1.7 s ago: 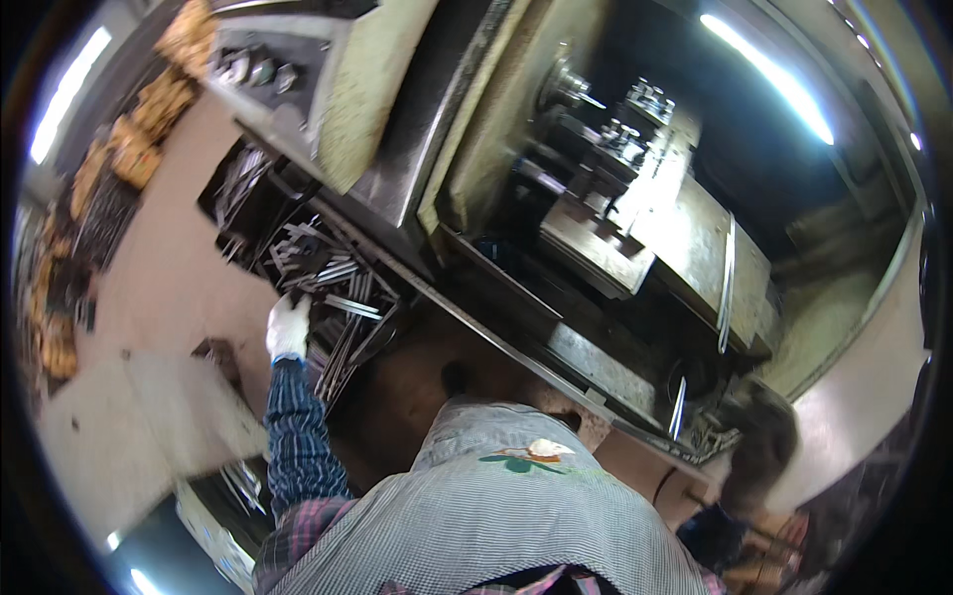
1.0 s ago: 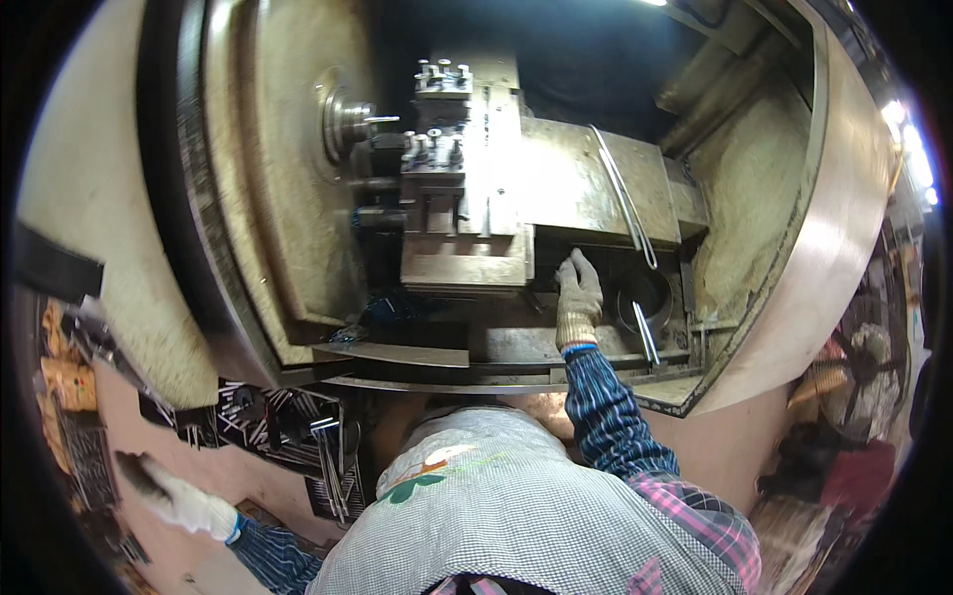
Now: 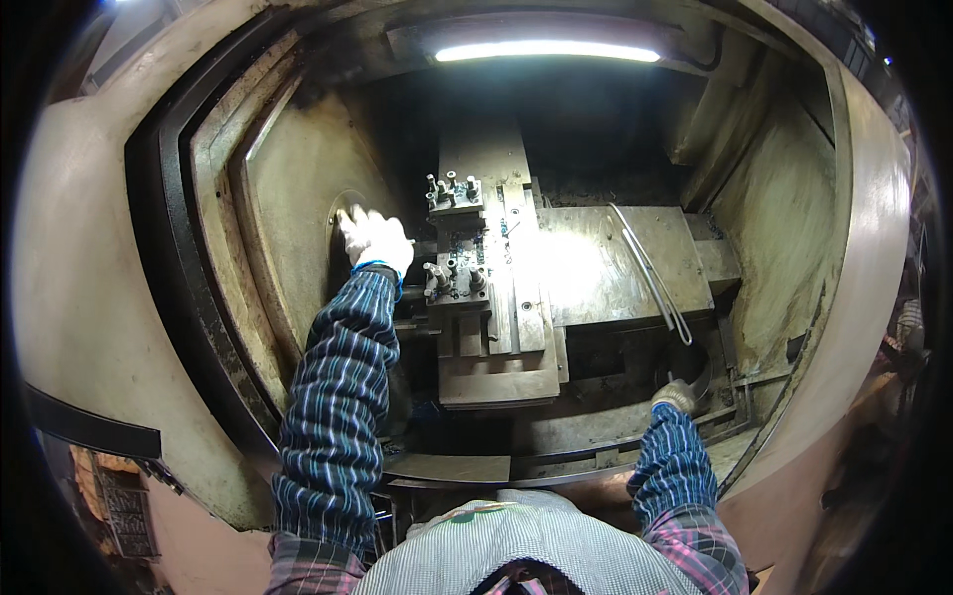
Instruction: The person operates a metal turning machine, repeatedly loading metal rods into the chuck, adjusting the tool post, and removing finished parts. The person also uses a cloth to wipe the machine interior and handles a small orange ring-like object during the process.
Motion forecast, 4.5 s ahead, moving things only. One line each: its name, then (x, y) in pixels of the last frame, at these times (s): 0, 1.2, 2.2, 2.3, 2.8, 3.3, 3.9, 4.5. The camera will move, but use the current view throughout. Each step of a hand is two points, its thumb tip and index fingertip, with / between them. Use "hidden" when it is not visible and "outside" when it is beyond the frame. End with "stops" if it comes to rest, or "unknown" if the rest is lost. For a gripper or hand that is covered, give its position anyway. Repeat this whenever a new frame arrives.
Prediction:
steel rod with turned tip: hidden (265, 402) (146, 457) (154, 467) (177, 480) (143, 461) (155, 487) (180, 531)
steel rod: (670, 378) (595, 326) (400, 243) (394, 246) (395, 244) (425, 242) hidden hidden
left hand: (402, 239)/(389, 226) (355, 373)/(366, 315) (171, 482)/(158, 466) (171, 494)/(157, 480) (172, 491)/(156, 475) (173, 492)/(160, 479) (160, 464)/(147, 454) (192, 483)/(174, 460)
right hand: (670, 388)/(672, 392) (580, 350)/(584, 333) (461, 245)/(455, 246) (456, 248)/(450, 252) (458, 248)/(449, 251) (510, 236)/(507, 232) (437, 237)/(413, 234) (368, 335)/(326, 307)

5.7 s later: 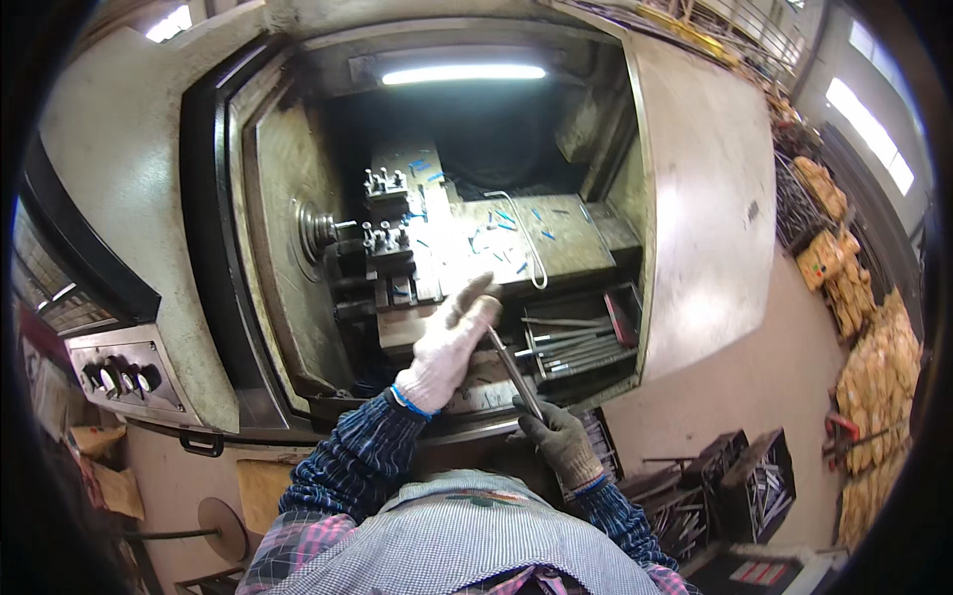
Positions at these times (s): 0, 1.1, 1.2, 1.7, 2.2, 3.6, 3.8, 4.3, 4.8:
steel rod with turned tip: (511, 367) (449, 222) (452, 212) (438, 251) (447, 304) (456, 177) (417, 188) (371, 228) (365, 238)
machined steel rod: (344, 225) hidden hidden hidden hidden (329, 261) (310, 231) hidden hidden
left hand: (485, 298)/(485, 277) (340, 214)/(334, 204) (350, 203)/(343, 190) (349, 210)/(334, 201) (390, 237)/(389, 233) (422, 227)/(426, 213) (332, 237)/(332, 220) (123, 429)/(110, 422) (133, 443)/(125, 438)
right hand: (523, 420)/(520, 404) (458, 239)/(463, 232) (459, 230)/(454, 218) (448, 278)/(451, 264) (465, 343)/(465, 320) (454, 222)/(453, 215) (442, 211)/(442, 211) (392, 225)/(399, 222) (377, 235)/(386, 230)

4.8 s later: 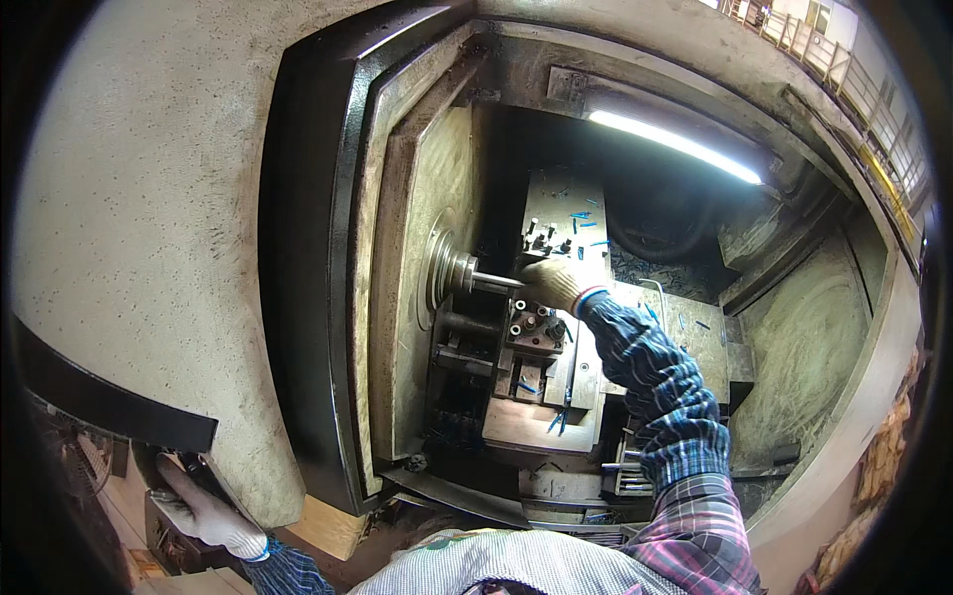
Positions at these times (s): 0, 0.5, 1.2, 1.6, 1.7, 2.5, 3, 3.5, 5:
steel rod with turned tip: (499, 281) (479, 278) (477, 275) (484, 278) (484, 278) (484, 278) hidden hidden hidden
machined steel rod: hidden hidden hidden hidden hidden hidden (461, 587) outside hidden
left hand: (158, 465)/(149, 446) (156, 464)/(150, 448) (176, 475)/(150, 449) (167, 478)/(143, 459) (166, 472)/(143, 452) (179, 457)/(158, 424) (483, 549)/(486, 507) outside outside
right hand: (517, 290)/(526, 284) (481, 296)/(487, 278) (485, 285)/(494, 260) (623, 296)/(636, 284) (615, 311)/(632, 297) (590, 451)/(592, 439) (577, 522)/(594, 507) outside outside

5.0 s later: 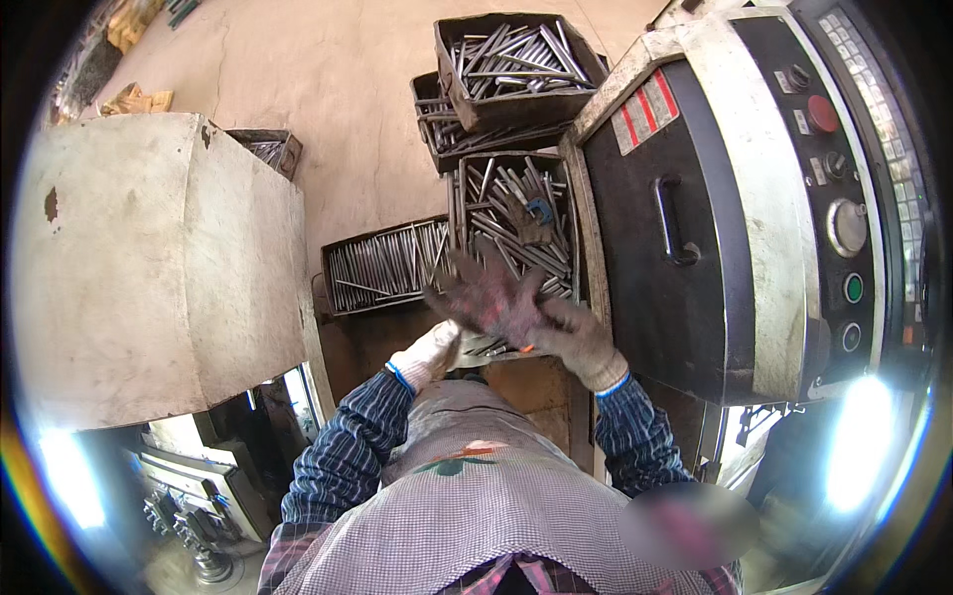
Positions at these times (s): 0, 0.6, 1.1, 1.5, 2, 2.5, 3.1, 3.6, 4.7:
dark glove with orange cuff: (488, 297) (506, 346) (483, 373) (509, 392) (553, 422) (660, 434) (680, 484) (666, 482) (642, 403)
left hand: (462, 311)/(482, 316) (532, 307)/(480, 313) (486, 302)/(479, 329) (479, 419)/(508, 313) (533, 418)/(565, 333) (624, 415)/(641, 343) (701, 447)/(731, 423) (691, 444)/(697, 422) (639, 331)/(631, 301)
right hand: (528, 335)/(526, 322) (543, 373)/(547, 337) (556, 363)/(551, 341) (578, 363)/(574, 346) (616, 390)/(611, 370) (707, 415)/(696, 393) (690, 450)/(692, 427) (676, 455)/(681, 425) (665, 420)/(675, 389)

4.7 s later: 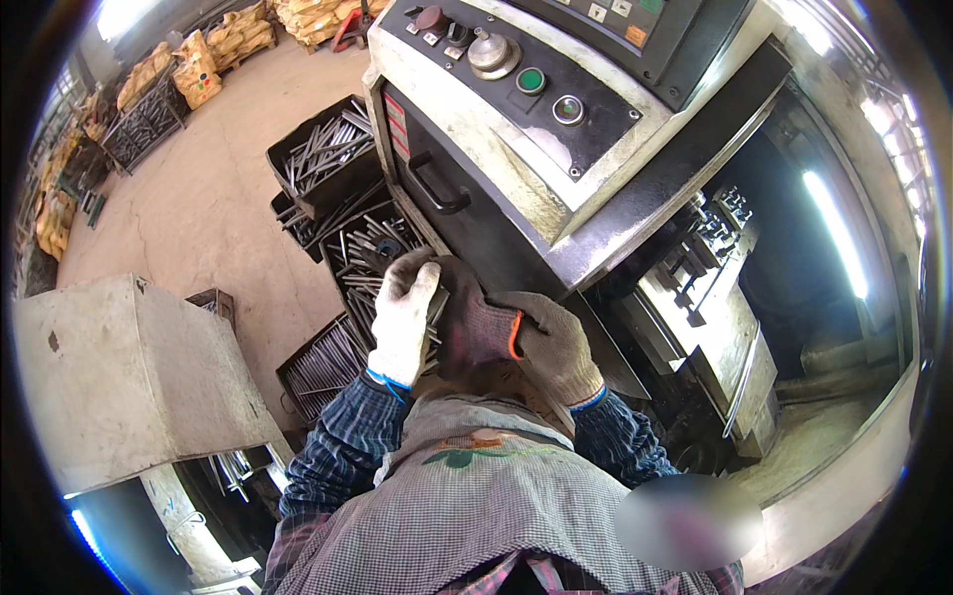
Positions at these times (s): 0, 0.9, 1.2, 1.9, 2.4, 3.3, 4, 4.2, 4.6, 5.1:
dark glove with orange cuff: (471, 324) (482, 327) (469, 331) (460, 316) (438, 321) (455, 299) (443, 302) (444, 309) (465, 330) (494, 326)
left hand: (428, 270)/(421, 255) (468, 309)/(469, 305) (457, 300)/(449, 288) (451, 325)/(462, 305) (426, 312)/(436, 299) (452, 298)/(446, 273) (450, 296)/(441, 287) (446, 288)/(446, 289) (443, 295)/(458, 289) (462, 322)/(482, 297)
right hand: (516, 331)/(501, 299) (456, 368)/(446, 345) (478, 352)/(474, 313) (473, 306)/(473, 281) (456, 323)/(458, 291) (482, 301)/(478, 289) (473, 303)/(480, 290) (475, 300)/(479, 291) (505, 296)/(509, 281) (520, 290)/(513, 282)

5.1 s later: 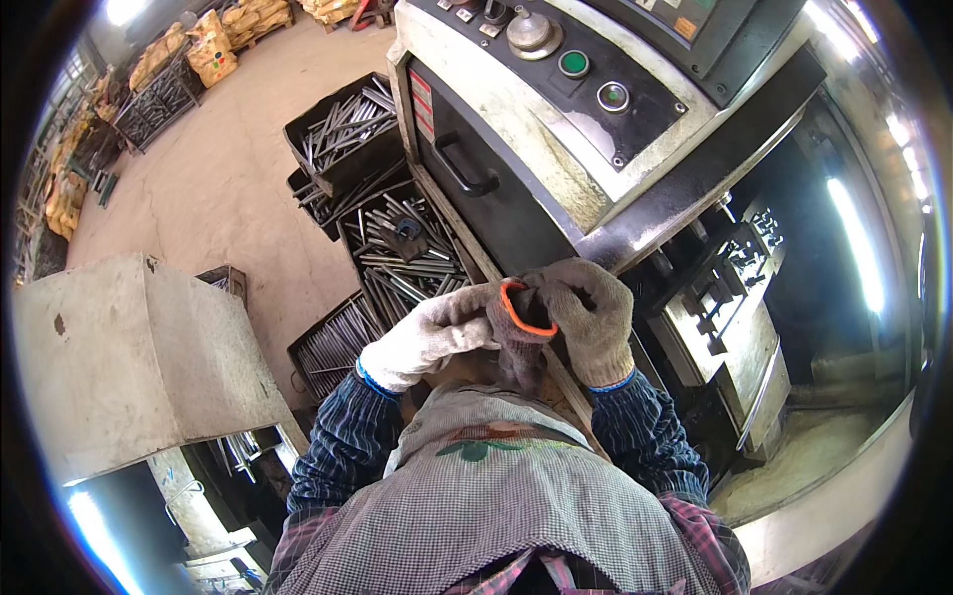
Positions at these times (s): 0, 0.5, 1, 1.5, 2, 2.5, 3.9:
steel rod: hidden (730, 214) (730, 214) (730, 214) (730, 214) (701, 210) (465, 67)
dark steel rod: hidden hidden (778, 395) (758, 381) (746, 385) (746, 388) (731, 235)
dark glove with orange cuff: (520, 327) (499, 325) (400, 291) hidden hidden hidden hidden
small dark glove fingertip piece: (582, 297) (638, 251) (730, 339) (744, 346) (744, 346) (744, 346) hidden
left hand: (487, 323)/(509, 294) (466, 320)/(464, 305) (402, 288)/(400, 281) (405, 301)/(413, 280) (761, 276)/(768, 258) (707, 205)/(698, 192) (482, 82)/(468, 62)
right hand: (550, 290)/(543, 281) (664, 270)/(658, 265) (745, 341)/(735, 345) (740, 386)/(748, 394) (723, 404)/(729, 404) (713, 412)/(724, 396) (744, 264)/(749, 258)

